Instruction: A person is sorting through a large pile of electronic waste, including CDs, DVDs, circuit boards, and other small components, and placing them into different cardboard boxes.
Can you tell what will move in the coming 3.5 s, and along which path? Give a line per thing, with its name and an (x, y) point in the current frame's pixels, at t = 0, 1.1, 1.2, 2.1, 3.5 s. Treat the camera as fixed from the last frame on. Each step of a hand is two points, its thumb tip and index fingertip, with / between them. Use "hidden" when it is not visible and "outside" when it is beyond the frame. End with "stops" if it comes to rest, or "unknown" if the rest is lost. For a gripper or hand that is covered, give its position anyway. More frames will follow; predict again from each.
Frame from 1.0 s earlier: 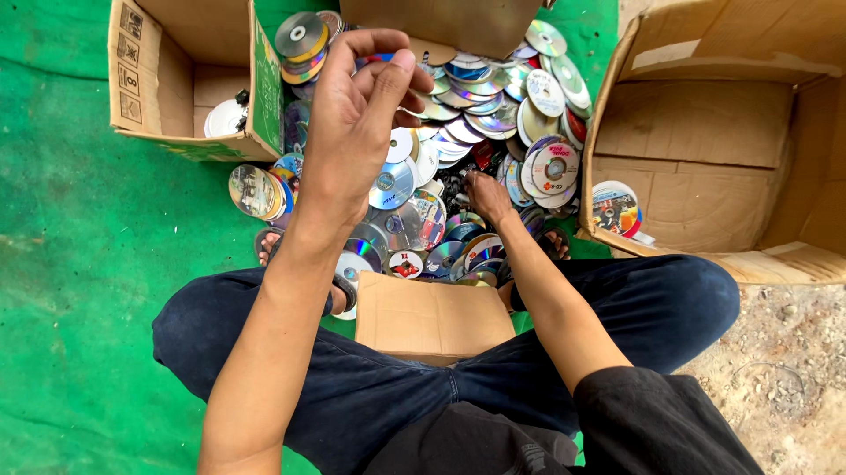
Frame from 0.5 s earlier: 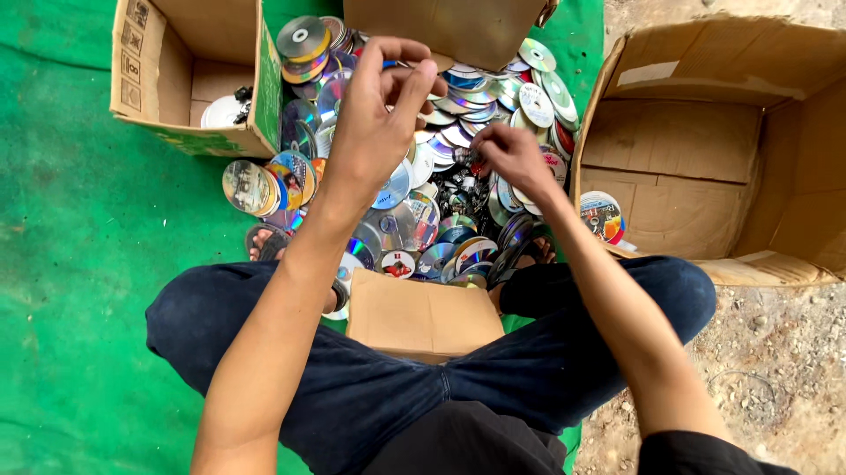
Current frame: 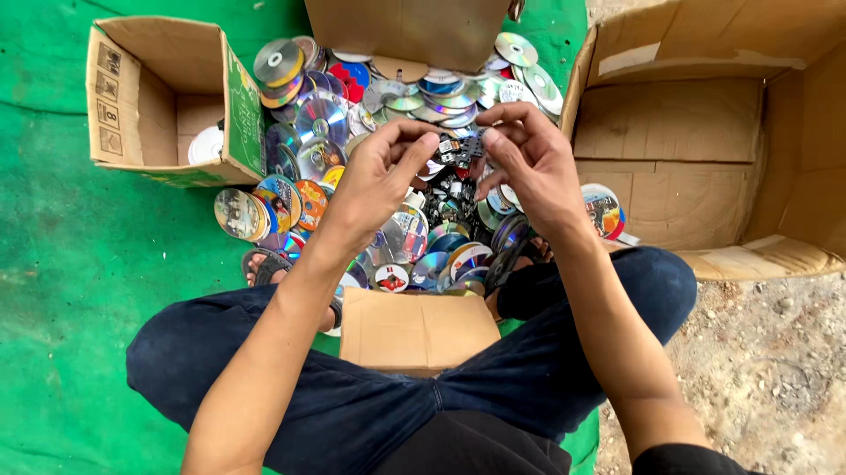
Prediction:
small black component with green circuit board: (460, 146) (459, 124) (458, 125) (440, 140) hidden
left hand: (435, 135)/(440, 128) (436, 135)/(430, 112) (436, 135)/(431, 112) (413, 129)/(409, 132) (317, 115)/(327, 107)
right hand: (491, 133)/(482, 116) (493, 142)/(489, 108) (491, 142)/(487, 108) (461, 162)/(464, 133) (212, 98)/(187, 101)

